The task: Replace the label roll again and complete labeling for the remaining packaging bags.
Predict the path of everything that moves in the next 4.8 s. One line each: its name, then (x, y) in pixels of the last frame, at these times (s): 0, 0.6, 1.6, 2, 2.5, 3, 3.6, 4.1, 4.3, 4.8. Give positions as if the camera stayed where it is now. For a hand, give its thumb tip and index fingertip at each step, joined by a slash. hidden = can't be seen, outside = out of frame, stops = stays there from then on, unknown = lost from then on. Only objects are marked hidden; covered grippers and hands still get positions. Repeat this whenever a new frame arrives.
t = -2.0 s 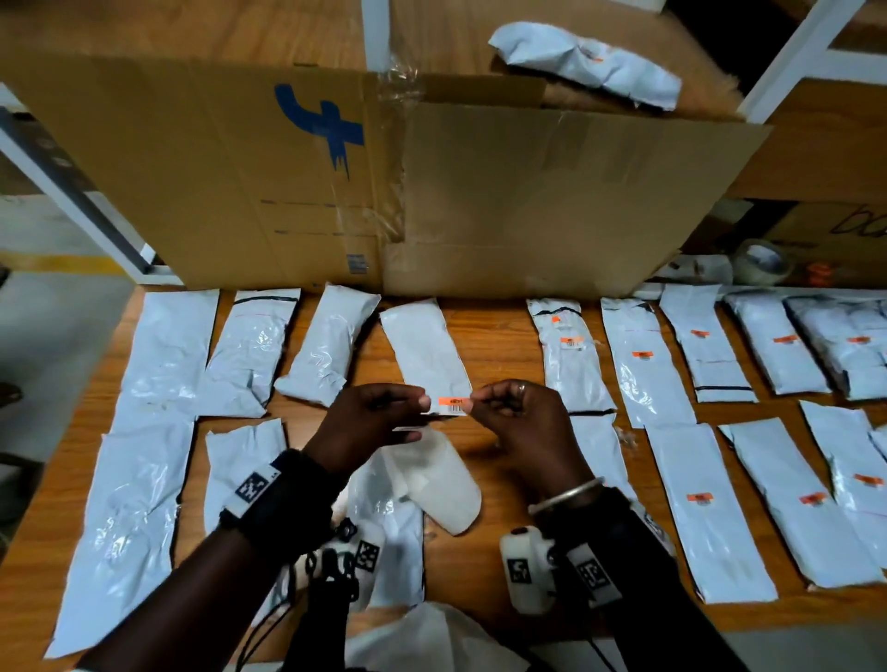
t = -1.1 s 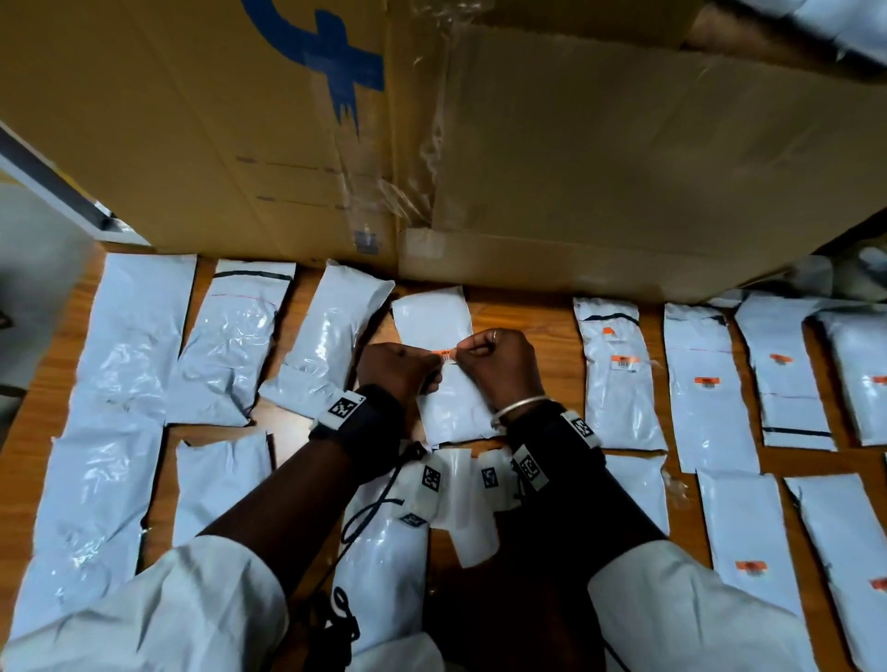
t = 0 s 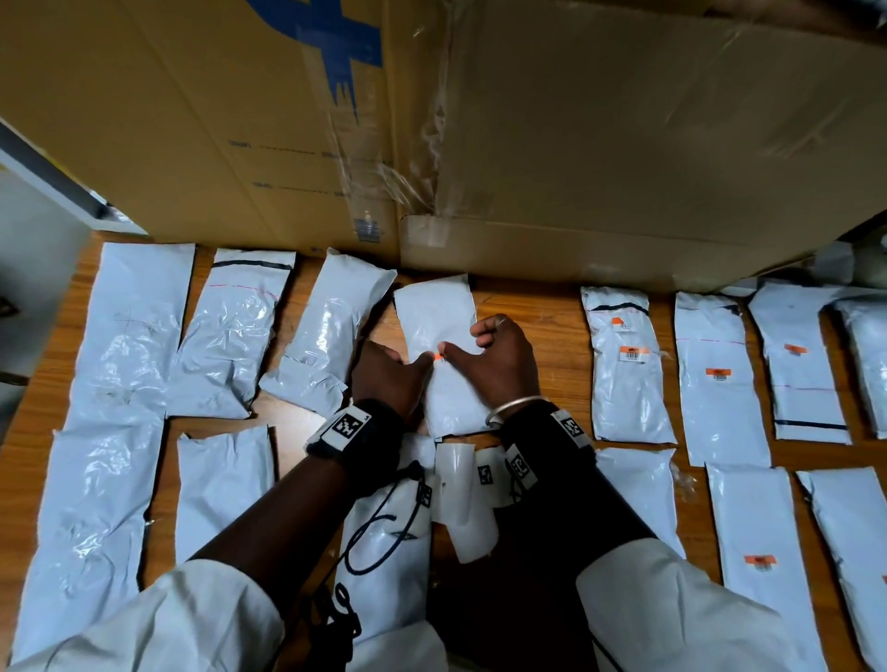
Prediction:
white label backing strip: (464, 506) (464, 506) (464, 506) (475, 497) (477, 636) outside outside (387, 628) (364, 632) (338, 585)
flat white packaging bag: (443, 355) (509, 363) (522, 378) stops
flat white packaging bag: (384, 561) (384, 561) (384, 561) (402, 558) outside stops
orange barcode sticker: (438, 358) (520, 365) stops
left hand: (430, 348)/(397, 359) (483, 366)/(472, 351) (368, 485)/(342, 482) (375, 580)/(355, 539) outside/(393, 582) outside (281, 624)/(321, 594) (366, 653)/(377, 589) (360, 632)/(340, 622) (353, 619)/(368, 582)
right hand: (446, 344)/(473, 334) (530, 368)/(538, 354) (459, 470)/(492, 442) (464, 510)/(507, 471) (501, 607)/(489, 605) (539, 591)/(528, 610) (460, 595)/(401, 593) (415, 629)/(448, 581) (424, 615)/(436, 613) (397, 612)/(390, 597)

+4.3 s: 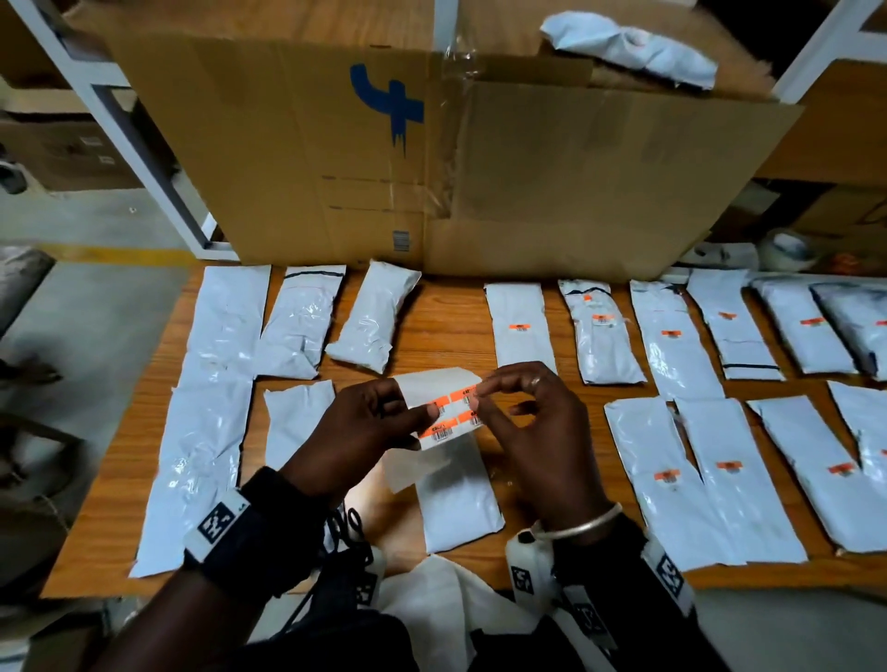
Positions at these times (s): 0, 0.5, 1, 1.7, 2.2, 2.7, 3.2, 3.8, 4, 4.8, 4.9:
white label backing strip: (439, 406) (421, 382) (426, 396) (432, 394) (433, 426) (432, 429) (431, 437) (440, 418) (437, 422) (391, 428) (377, 432)
orange barcode sticker: hidden hidden hidden hidden hidden hidden hidden (459, 427) (458, 430) (483, 419) (470, 422)
left hand: (436, 411)/(419, 423) (430, 410)/(436, 393) (435, 414)/(440, 393) (423, 416)/(430, 391) (429, 429)/(437, 414) (429, 428)/(436, 416) (430, 437)/(433, 423) (420, 429)/(427, 415) (421, 430)/(428, 410) (375, 425)/(360, 422) (364, 418)/(332, 397)
right hand: (475, 400)/(483, 387) (457, 402)/(452, 396) (461, 407)/(454, 403) (464, 405)/(459, 391) (459, 437)/(459, 423) (456, 439)/(456, 424) (456, 444)/(457, 431) (460, 430)/(451, 410) (460, 434)/(456, 425) (484, 408)/(486, 401) (474, 417)/(472, 408)

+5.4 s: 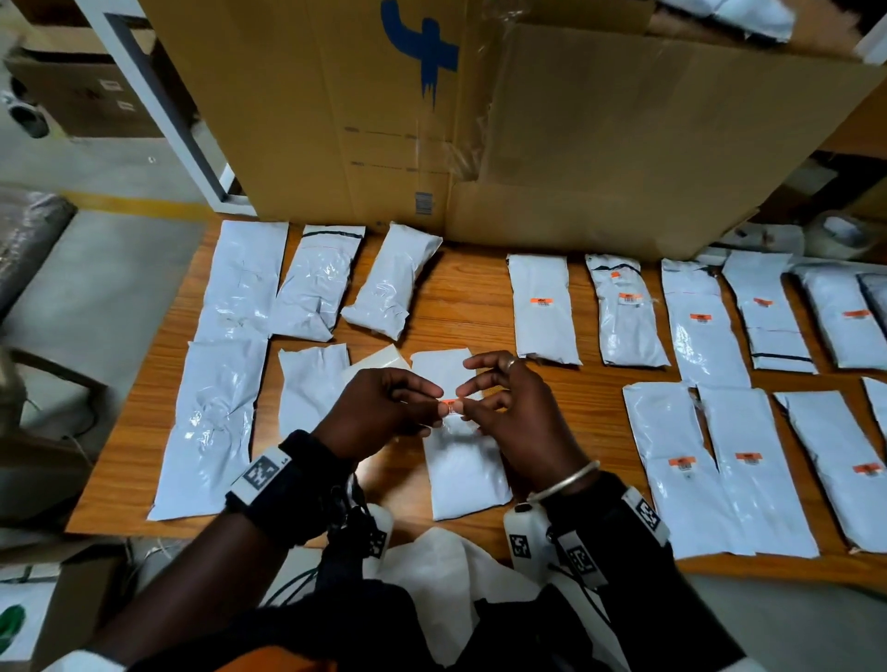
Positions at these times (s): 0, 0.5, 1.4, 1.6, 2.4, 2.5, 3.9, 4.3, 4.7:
flat white packaging bag: (460, 441) (460, 441) (460, 441) (460, 441) (462, 392) (464, 398) (585, 450) (569, 444) (569, 444)
orange barcode sticker: (452, 407) (454, 409) (453, 421) (450, 424) (455, 421) (452, 424) (563, 442) stops
left hand: (441, 414)/(434, 400) (445, 414)/(441, 410) (446, 421)/(437, 417) (441, 424)/(437, 428) (443, 411)/(421, 427) (444, 422)/(418, 431) (535, 463)/(518, 448) (484, 446)/(460, 430) (494, 482)/(499, 487)
right hand: (455, 402)/(467, 369) (458, 403)/(467, 404) (466, 414)/(465, 416) (459, 419)/(460, 419) (466, 407)/(495, 397) (460, 415)/(489, 399) (599, 446)/(606, 432) (610, 440)/(619, 427) (549, 462)/(548, 445)

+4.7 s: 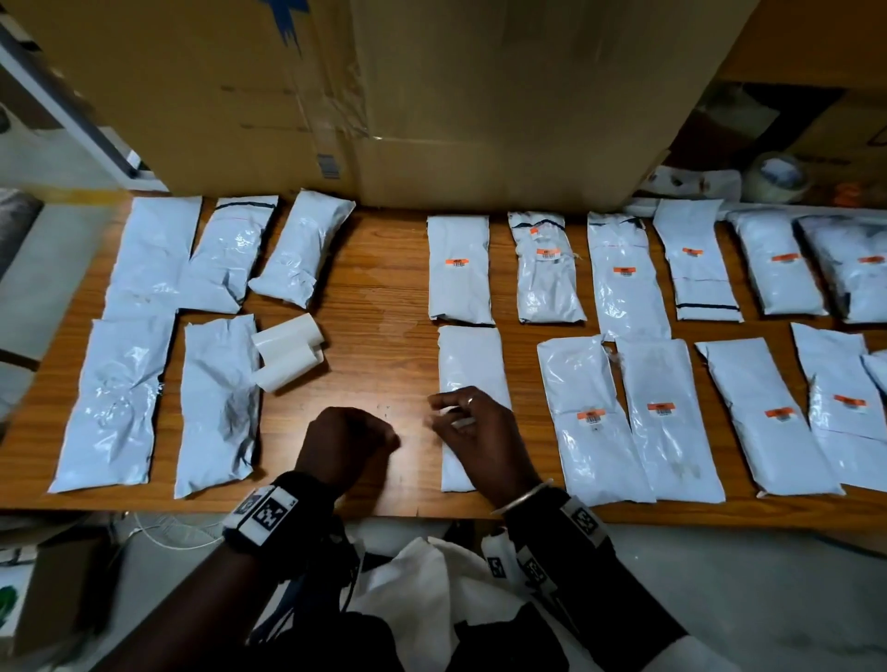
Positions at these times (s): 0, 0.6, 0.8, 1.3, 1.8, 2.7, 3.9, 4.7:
white label backing strip: (288, 352) (288, 352) (288, 352) (288, 352) (262, 404) (226, 373) (218, 378) (238, 371)
wrinkled white packaging bag: (218, 403) (218, 403) (218, 403) (227, 401) (239, 423) stops
left hand: (389, 441)/(391, 444) (266, 426)/(268, 436) (207, 446)/(223, 447) (207, 415)/(181, 405) (215, 445)/(224, 390) (199, 333)/(202, 328) (144, 379)/(142, 370) (171, 391)/(178, 376)
right hand: (432, 417)/(434, 401) (305, 456)/(324, 445) (294, 472)/(269, 477) (273, 361)/(318, 342) (284, 356)/(291, 357) (237, 419)/(248, 399) (159, 373)/(231, 368) (228, 388)/(199, 376)

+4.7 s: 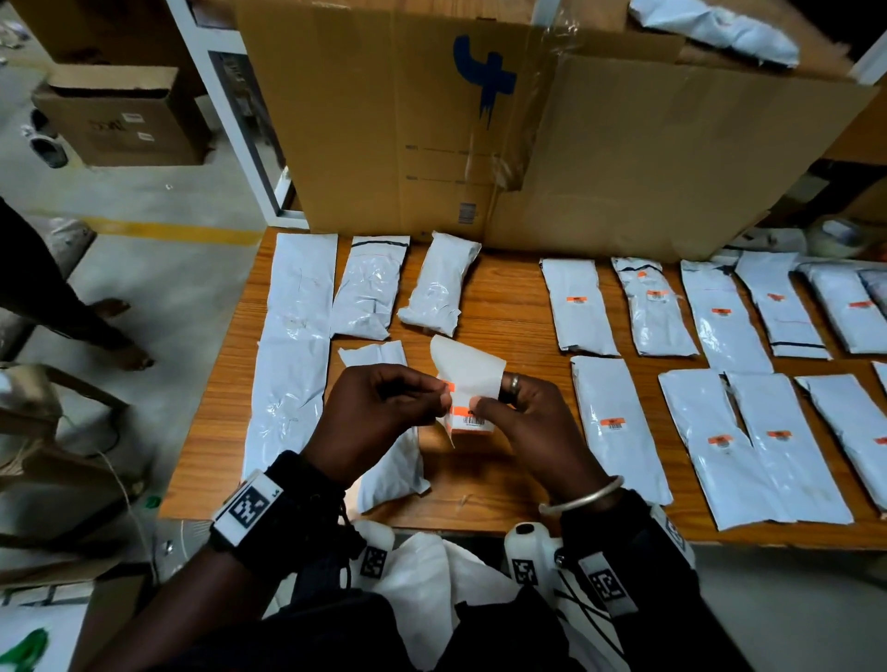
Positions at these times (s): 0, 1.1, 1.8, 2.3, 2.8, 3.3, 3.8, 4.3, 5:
white label backing strip: (467, 388) (471, 375) (466, 355) (457, 352) (451, 341) (451, 365) (450, 364) (449, 370) (442, 373)
orange barcode sticker: hidden hidden hidden (453, 353) (455, 354) (456, 372) (452, 378) (455, 366) (492, 348)
left hand: (444, 401)/(442, 389) (438, 391)/(444, 389) (439, 365)/(443, 364) (440, 338)/(429, 358) (444, 340)/(426, 357) (448, 351)/(432, 369) (447, 355)/(432, 372) (448, 347)/(429, 362) (448, 351)/(421, 356)
right hand: (472, 401)/(467, 388) (466, 380)/(463, 396) (464, 353)/(463, 372) (483, 337)/(481, 325) (462, 353)/(464, 345) (461, 373)/(463, 361) (460, 378)/(464, 370) (464, 369)/(468, 363) (507, 343)/(509, 340)

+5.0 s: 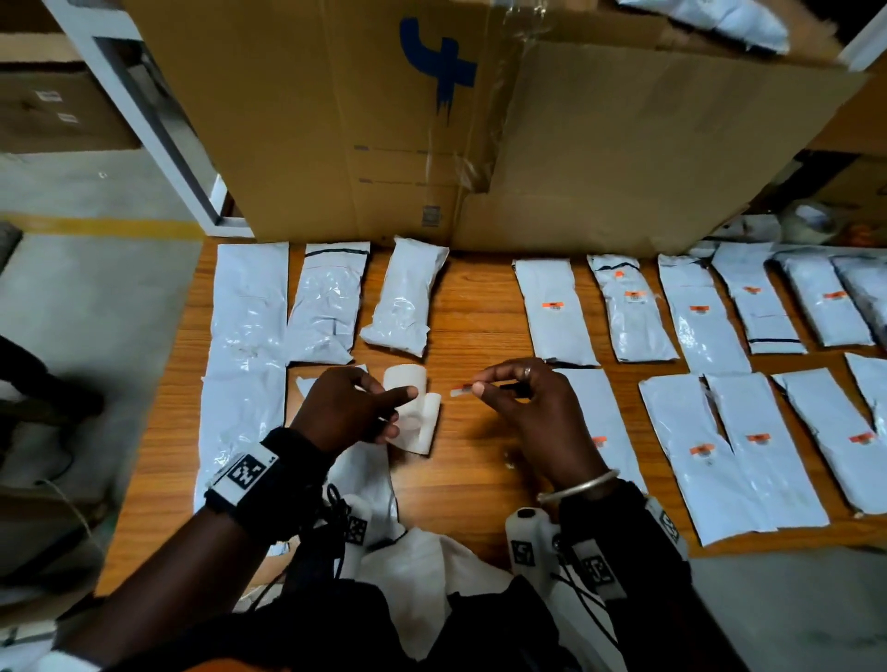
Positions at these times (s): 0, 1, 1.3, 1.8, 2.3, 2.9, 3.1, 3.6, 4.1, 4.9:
white label backing strip: (412, 409) (412, 409) (412, 409) (412, 409) (412, 409) (412, 409) (412, 409) (412, 409) (410, 409) (476, 459)
wrinkled white packaging bag: (358, 471) (358, 471) (358, 471) (358, 471) (358, 471) (358, 471) (358, 471) (358, 471) (358, 471) (403, 465)
puffy white packaging bag: (406, 296) (406, 296) (406, 296) (406, 296) (411, 295) (489, 309) stops
orange barcode sticker: (464, 389) (407, 276) (405, 280) (404, 282) (409, 285) (491, 297) stops
left hand: (416, 392)/(386, 398) (398, 279)/(396, 289) (398, 278)/(395, 291) (399, 274)/(389, 292) (401, 273)/(388, 282) (474, 304)/(464, 302) (474, 308)/(465, 299) (467, 296)/(457, 291) (314, 401)/(294, 407) (397, 485)/(369, 471)
right hand: (481, 383)/(483, 379) (412, 277)/(418, 280) (411, 279)/(417, 281) (409, 278)/(422, 281) (410, 280)/(434, 283) (512, 301)/(514, 293) (515, 300)/(515, 292) (520, 292)/(519, 283) (419, 405)/(436, 388) (492, 469)/(507, 449)

